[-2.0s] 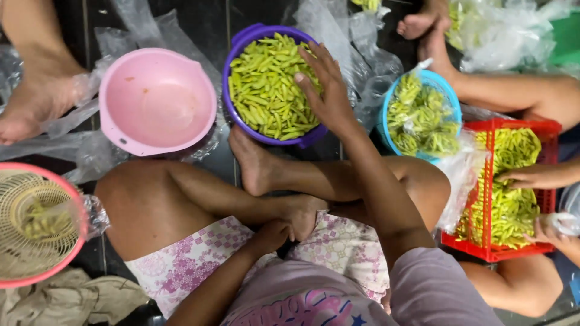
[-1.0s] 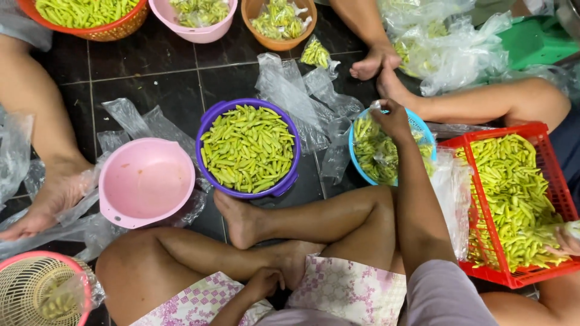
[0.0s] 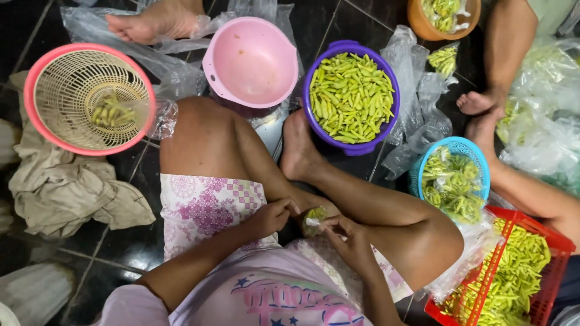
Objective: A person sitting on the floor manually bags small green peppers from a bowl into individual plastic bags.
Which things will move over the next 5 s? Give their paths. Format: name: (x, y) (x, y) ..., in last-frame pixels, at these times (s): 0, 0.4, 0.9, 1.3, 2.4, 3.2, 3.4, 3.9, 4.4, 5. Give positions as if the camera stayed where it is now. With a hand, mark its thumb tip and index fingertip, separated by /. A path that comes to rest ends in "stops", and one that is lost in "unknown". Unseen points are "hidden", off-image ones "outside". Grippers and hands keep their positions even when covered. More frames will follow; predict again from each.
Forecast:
purple bowl of green peppers: (352, 97) (352, 97) (352, 97) (346, 98) (356, 36) stops
pink plastic bowl with handle: (253, 62) (253, 62) (253, 62) (253, 62) (264, 71) (354, 131) stops
small clear pepper bag: (314, 220) (288, 210) (296, 209) (295, 204) (296, 204) (297, 202) (299, 198) (336, 188) (381, 153) (370, 158)
left hand: (287, 211)/(297, 212) (282, 209)/(293, 202) (284, 209)/(286, 222) (284, 213)/(288, 216) (282, 212)/(274, 223) (285, 207)/(283, 213) (291, 202)/(289, 206) (297, 183)/(310, 173) (289, 207)/(302, 206) (287, 206)/(297, 207)
right hand: (322, 230)/(321, 225) (291, 210)/(292, 205) (341, 184)/(339, 183) (357, 158)/(349, 154) (294, 104)/(302, 92) (370, 158)/(392, 147) (317, 209)/(321, 180) (339, 204)/(340, 188) (385, 163)/(398, 155) (378, 168)/(381, 159)

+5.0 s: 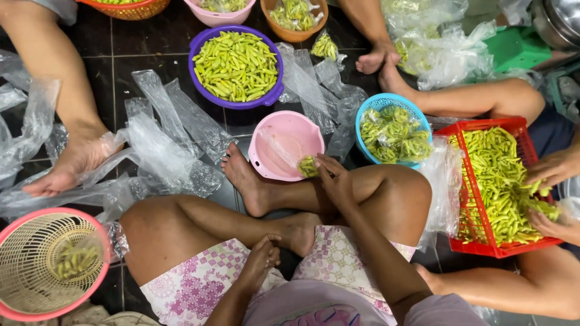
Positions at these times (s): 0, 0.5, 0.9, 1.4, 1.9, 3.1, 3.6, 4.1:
small clear pepper bag: (306, 165) (310, 159) (308, 147) (311, 140) (335, 70) hidden hidden hidden
small clear pepper bag: hidden hidden hidden hidden hidden (389, 146) (297, 235) (273, 239)
left hand: (272, 246)/(281, 241) (272, 246)/(282, 244) (279, 248)/(290, 245) (284, 248)/(294, 247) (282, 250)/(290, 250) (279, 242)/(291, 243) (275, 244)/(286, 242) (265, 247)/(269, 230)
right hand: (318, 169)/(316, 159) (320, 151)/(319, 146) (315, 132)/(321, 129) (345, 107)/(346, 103) (392, 75)/(395, 74) (381, 178)/(376, 166) (312, 243)/(303, 224) (273, 238)/(267, 227)

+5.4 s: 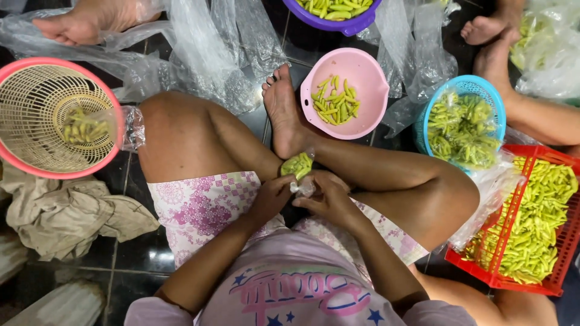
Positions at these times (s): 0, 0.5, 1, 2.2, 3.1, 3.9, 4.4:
small clear pepper bag: (298, 169) (300, 172) (295, 179) (390, 122) (353, 113) (359, 105) (367, 106)
left hand: (287, 184)/(298, 184) (290, 186)/(300, 180) (289, 184)/(290, 188) (280, 175)/(289, 158) (285, 176)/(297, 169) (288, 179)/(297, 178) (292, 182)/(300, 182)
right hand: (294, 200)/(304, 180) (312, 229)/(322, 242) (297, 201)/(301, 163) (406, 127)/(421, 114) (376, 114)/(387, 109) (407, 98)/(412, 98) (440, 87)/(447, 90)

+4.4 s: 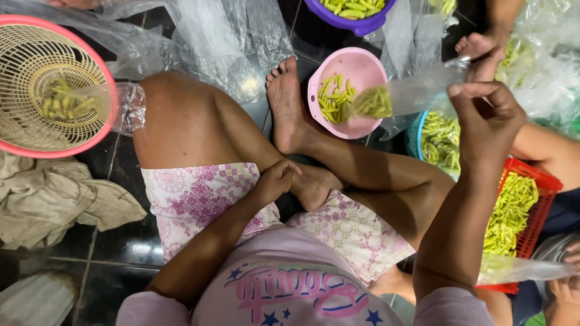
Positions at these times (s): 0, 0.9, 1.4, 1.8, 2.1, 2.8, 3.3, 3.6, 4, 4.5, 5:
small clear pepper bag: (394, 98) outside (473, 27) stops
small clear pepper bag: hidden hidden hidden hidden (452, 124) (366, 161) (294, 160) (295, 151) (298, 163) (302, 179) (328, 191)
left hand: (290, 171)/(298, 170) (285, 171)/(294, 171) (282, 169)/(292, 169) (281, 169)/(291, 169) (278, 170)/(289, 169) (280, 170)/(291, 169) (284, 169)/(294, 159) (285, 165)/(293, 158) (288, 165)/(291, 177) (288, 175)/(283, 180) (291, 168)/(288, 169)
right hand: (458, 87)/(466, 90) outside (481, 98)/(493, 82) (460, 119)/(461, 108) (452, 120)/(475, 104) (368, 162)/(365, 155) (294, 165)/(296, 158) (292, 168)/(293, 161) (292, 167)/(292, 164) (320, 167)/(325, 134) (322, 207)/(333, 185)

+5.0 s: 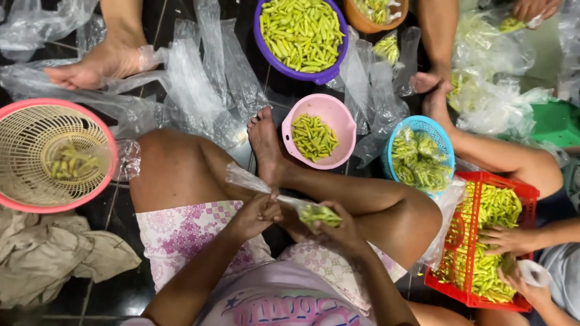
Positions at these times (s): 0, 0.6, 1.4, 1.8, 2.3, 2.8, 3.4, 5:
small clear pepper bag: (313, 214) (344, 166) (329, 150) (343, 124) (367, 105) (412, 68) hidden (503, 99)
left hand: (277, 198)/(274, 200) (282, 214)/(287, 199) (278, 207)/(287, 204) (278, 211)/(286, 208) (280, 211)/(285, 209) (278, 212)/(284, 210) (275, 210)/(282, 209) unknown
right hand: (309, 229)/(317, 208) (345, 169)/(359, 162) (346, 148)/(352, 148) (369, 116)/(376, 119) (404, 84)/(412, 89) (447, 84)/(451, 81) (443, 184)/(445, 182) (571, 169)/outside

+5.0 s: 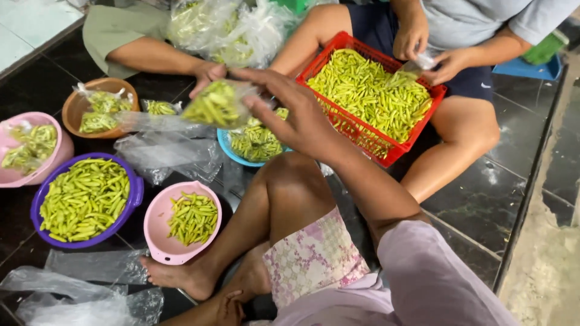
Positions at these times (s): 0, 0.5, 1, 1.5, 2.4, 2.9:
small clear pepper bag: (218, 104) (240, 289) (241, 310) (216, 278) (191, 297) (213, 295)
right hand: (253, 108)/(242, 82) (247, 291)/(243, 292) (240, 312)/(237, 309) (219, 284)/(204, 272) (171, 308)/(157, 301) (238, 310)/(211, 288)

